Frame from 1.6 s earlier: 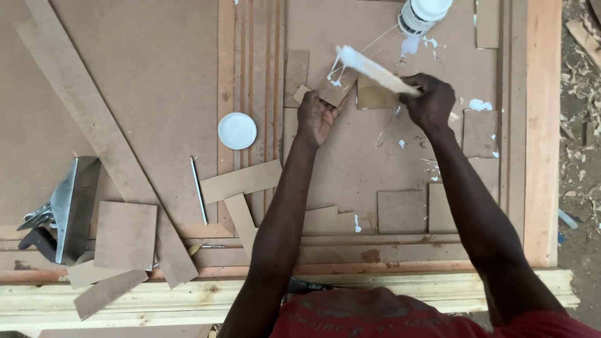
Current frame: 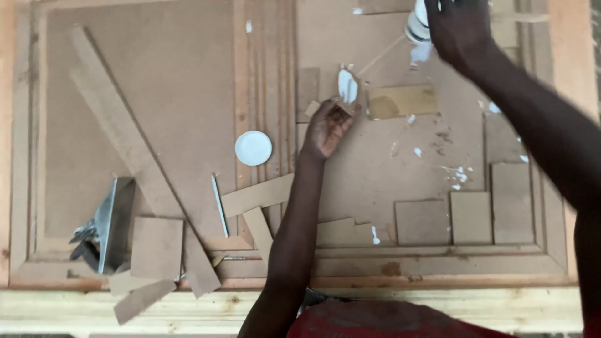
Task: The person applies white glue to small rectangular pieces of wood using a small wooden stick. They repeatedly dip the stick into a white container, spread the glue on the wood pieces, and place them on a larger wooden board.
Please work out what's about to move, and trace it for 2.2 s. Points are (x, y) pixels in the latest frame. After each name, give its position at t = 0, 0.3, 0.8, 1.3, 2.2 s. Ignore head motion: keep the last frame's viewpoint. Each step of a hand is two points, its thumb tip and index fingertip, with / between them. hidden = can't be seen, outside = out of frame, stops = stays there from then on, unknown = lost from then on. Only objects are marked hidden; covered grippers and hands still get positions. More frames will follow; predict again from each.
small rectangular brown wood piece: (347, 90) (346, 46) (312, 6) (313, 6) (319, 35)
left hand: (335, 100)/(340, 98) (346, 72)/(347, 67) (323, 33)/(311, 29) (326, 28)/(312, 34) (303, 160)/(293, 147)

